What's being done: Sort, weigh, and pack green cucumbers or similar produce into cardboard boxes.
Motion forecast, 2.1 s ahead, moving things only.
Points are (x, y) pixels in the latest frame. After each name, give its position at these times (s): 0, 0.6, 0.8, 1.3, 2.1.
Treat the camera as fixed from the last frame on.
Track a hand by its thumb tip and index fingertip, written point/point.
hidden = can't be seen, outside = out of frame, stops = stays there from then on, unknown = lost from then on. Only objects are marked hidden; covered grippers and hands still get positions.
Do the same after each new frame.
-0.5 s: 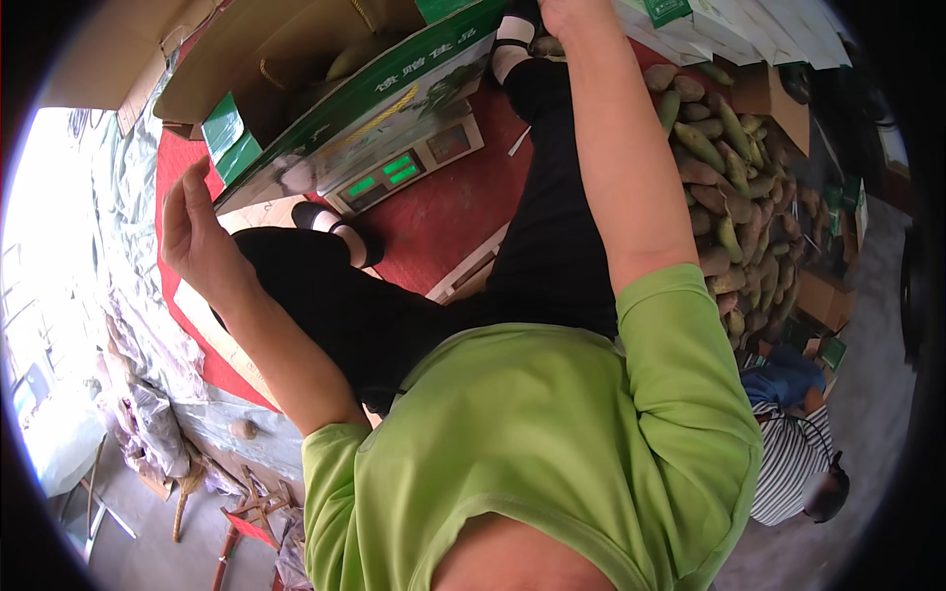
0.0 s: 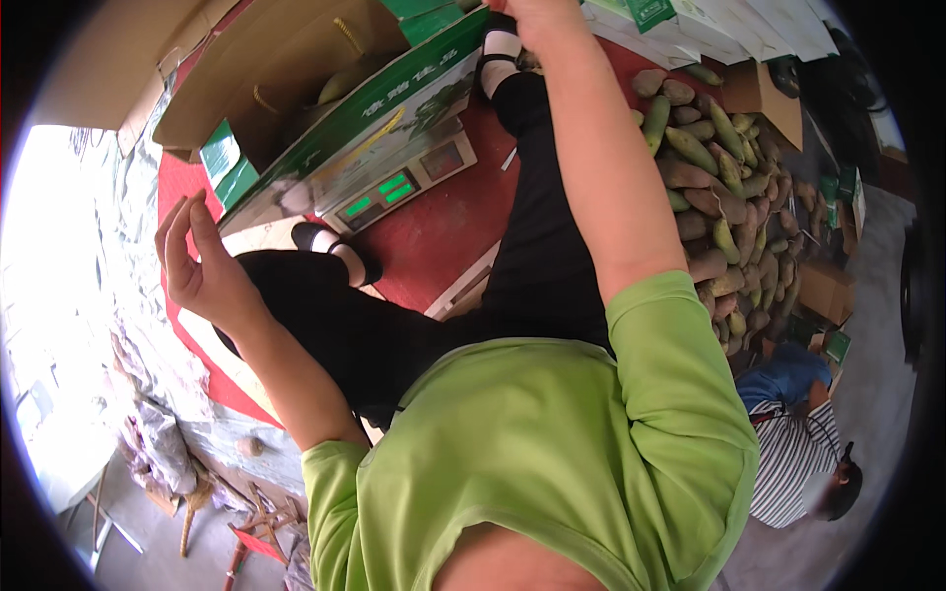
left hand: (200, 207)/(201, 196) outside outside outside outside

